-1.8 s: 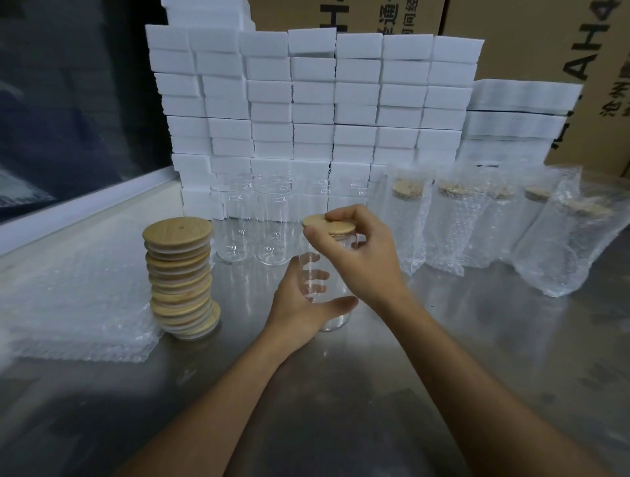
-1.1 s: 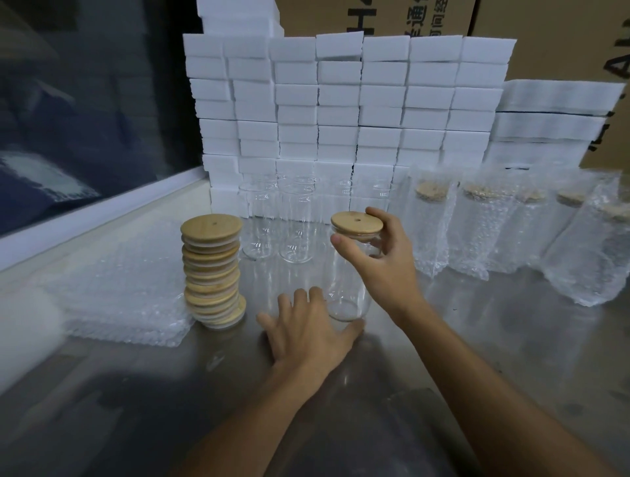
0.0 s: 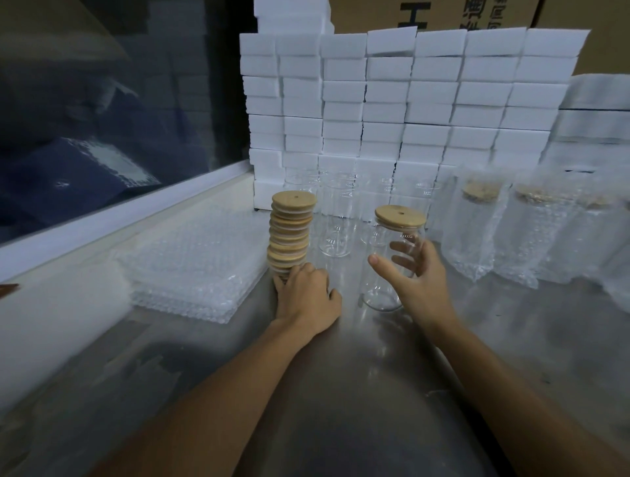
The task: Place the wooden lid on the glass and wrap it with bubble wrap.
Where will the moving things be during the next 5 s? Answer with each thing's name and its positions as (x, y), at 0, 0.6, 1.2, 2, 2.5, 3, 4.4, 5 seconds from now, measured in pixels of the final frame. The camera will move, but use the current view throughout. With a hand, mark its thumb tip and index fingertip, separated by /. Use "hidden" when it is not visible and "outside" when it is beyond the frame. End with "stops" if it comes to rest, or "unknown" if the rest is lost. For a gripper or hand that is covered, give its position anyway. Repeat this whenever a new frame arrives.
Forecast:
glass jar with wooden lid: (392, 259) (391, 258) (393, 258) (432, 241) (432, 241) (432, 241) (429, 252) (444, 174)
bubble wrap bag: (202, 256) (202, 256) (212, 266) (341, 264) (349, 246) (366, 270) (367, 268) (381, 275)
left hand: (334, 287)/(325, 291) (276, 241)/(269, 255) (241, 241)/(235, 245) (377, 273)/(382, 279) (362, 277)/(365, 281) (397, 245)/(395, 260) (346, 237)/(369, 238) (363, 240)/(386, 238)
right hand: (373, 259)/(400, 231) (374, 260)/(400, 231) (374, 259)/(400, 232) (390, 214)/(394, 252) (400, 238)/(398, 248) (386, 272)/(399, 281) (400, 269)/(428, 255) (419, 157)/(407, 200)

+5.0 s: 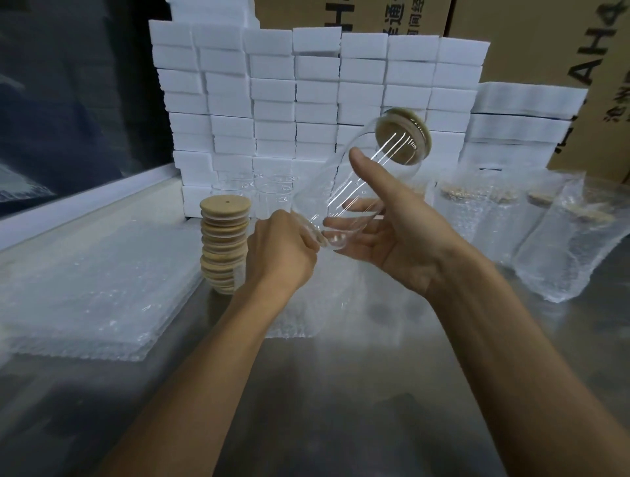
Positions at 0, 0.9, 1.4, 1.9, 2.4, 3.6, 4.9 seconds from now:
glass jar with wooden lid: (362, 180) (354, 197) (355, 197) (346, 211) (331, 231) (331, 262) (333, 267)
bubble wrap bag: (310, 290) (331, 273) (334, 273) (332, 274) (328, 275) (324, 274) (324, 270)
left hand: (298, 248)/(321, 245) (314, 244)/(311, 236) (315, 271)/(316, 224) (312, 281)/(314, 230) (315, 274)/(317, 236) (340, 242)/(338, 190) (352, 196)/(329, 176)
right hand: (343, 160)/(337, 204) (358, 177)/(319, 224) (334, 217)/(336, 207) (316, 258)/(333, 204) (343, 194)/(327, 211) (332, 237)/(347, 216) (353, 208)/(352, 231)

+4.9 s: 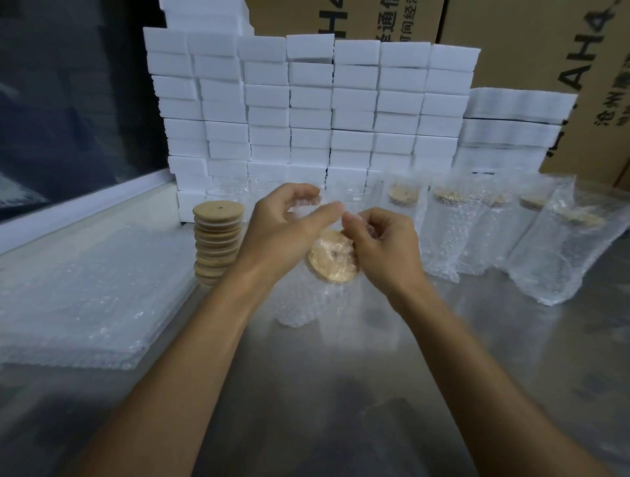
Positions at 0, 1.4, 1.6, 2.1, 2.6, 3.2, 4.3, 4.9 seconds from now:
glass jar with wooden lid: (323, 273) (339, 270) (351, 276) (489, 263) (511, 255) (510, 252) stops
bubble wrap bag: (317, 275) (341, 263) (353, 268) (495, 256) (515, 249) (515, 246) (510, 243) (510, 243)
left hand: (343, 202)/(321, 182) (370, 279)/(330, 230) (383, 283)/(349, 234) (316, 299)/(311, 286) (310, 298)/(310, 286) (310, 296)/(310, 287) (297, 289)/(298, 293) (302, 288)/(303, 293)
right hand: (345, 213)/(345, 236) (312, 308)/(316, 287) (329, 321)/(342, 287) (447, 282)/(501, 278) (477, 269)/(534, 274) (497, 275)/(531, 274) (331, 248)/(370, 235) (330, 242)/(367, 233)

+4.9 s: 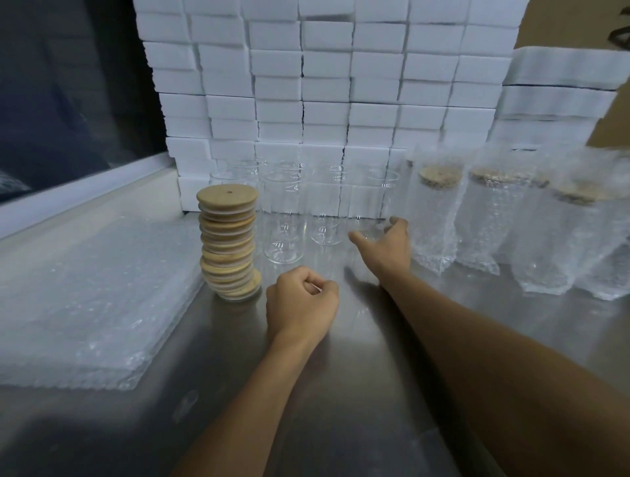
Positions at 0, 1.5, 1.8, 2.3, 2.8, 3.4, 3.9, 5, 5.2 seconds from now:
clear glass jar: (372, 208) (352, 268) (352, 268) (352, 268) (356, 266) (358, 251) (367, 274) (383, 274) (378, 280)
round wooden lid: (227, 196) (236, 196) (233, 195) (349, 159) (430, 173) (404, 180) (410, 176) (395, 209) (383, 217)
left hand: (326, 285)/(328, 291) (261, 203)/(225, 182) (250, 196)/(224, 186) (387, 159)/(356, 156) (408, 239)/(324, 189) (408, 258)/(353, 196) (419, 248)/(405, 244) (424, 279)/(378, 233) (408, 278)/(369, 247)
right hand: (351, 231)/(391, 220) (409, 193)/(400, 208) (402, 179)/(395, 192) (371, 199)/(376, 142) (424, 169)/(427, 165) (398, 172)/(384, 160) (407, 163)/(385, 175) (353, 220)/(389, 178) (344, 238)/(386, 184)

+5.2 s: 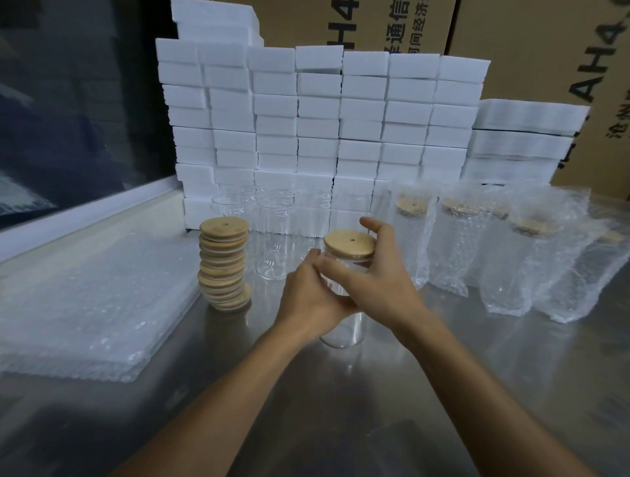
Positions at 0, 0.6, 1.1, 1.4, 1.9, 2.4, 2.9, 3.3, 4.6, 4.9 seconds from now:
clear glass jar: (345, 295) (350, 290) (348, 290) (349, 290) (358, 282) (358, 282) (358, 282) (358, 282) (362, 199) (387, 207)
round wooden lid: (349, 243) (359, 240) (358, 240) (358, 240) (367, 233) (367, 233) (367, 233) (367, 233) (423, 179) (447, 183)
bubble wrap bag: (100, 302) (100, 302) (100, 302) (81, 305) (150, 141) (284, 228) (313, 260) (300, 250) (334, 284) (338, 284)
left hand: (370, 295)/(342, 267) (264, 172)/(259, 177) (178, 262)/(171, 262) (178, 269)/(170, 282) (202, 174)/(198, 176) (321, 248)/(328, 246) (334, 219)/(329, 237) (289, 222)/(273, 211) (334, 288)/(360, 231) (336, 280)/(342, 225)
right hand: (318, 259)/(356, 215) (323, 270)/(356, 237) (325, 272)/(354, 238) (327, 274)/(354, 238) (345, 243)/(391, 215) (365, 210)/(363, 211) (338, 233)/(323, 241) (376, 214)/(382, 199) (379, 178)/(338, 219) (387, 195)/(360, 221)

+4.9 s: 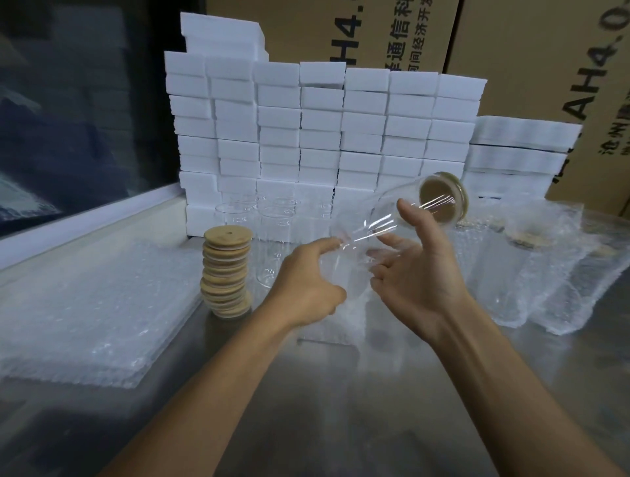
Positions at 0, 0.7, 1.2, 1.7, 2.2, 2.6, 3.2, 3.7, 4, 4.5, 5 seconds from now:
clear glass jar: (389, 221) (344, 271) (343, 291) (335, 297) (325, 296) (314, 295) (351, 315) (362, 319) (365, 322) (359, 311) (386, 282)
round wooden lid: (445, 199) (350, 219) (355, 248) (347, 257) (338, 273) (318, 271) (340, 259) (370, 262) (376, 267) (370, 257) (399, 239)
bubble wrap bag: (343, 295) (334, 306) (330, 310) (328, 305) (325, 290) (319, 285) (356, 305) (362, 304) (368, 306) (363, 294) (386, 270)
left hand: (337, 290)/(343, 236) (324, 301)/(322, 258) (337, 293)/(331, 253) (361, 270)/(345, 220) (334, 250)/(345, 203) (296, 245)/(328, 208) (331, 224)/(340, 237) (307, 223)/(301, 231) (347, 243)/(335, 246) (381, 316)/(355, 265) (376, 292)/(347, 246)
right hand: (388, 209)/(361, 232) (341, 228)/(334, 237) (353, 248)/(355, 258) (347, 257)/(345, 264) (351, 241)/(368, 232) (318, 271)/(331, 235) (377, 240)/(368, 251) (371, 272)/(360, 234) (364, 372)/(347, 320) (353, 359)/(336, 308) (359, 325)/(361, 287)

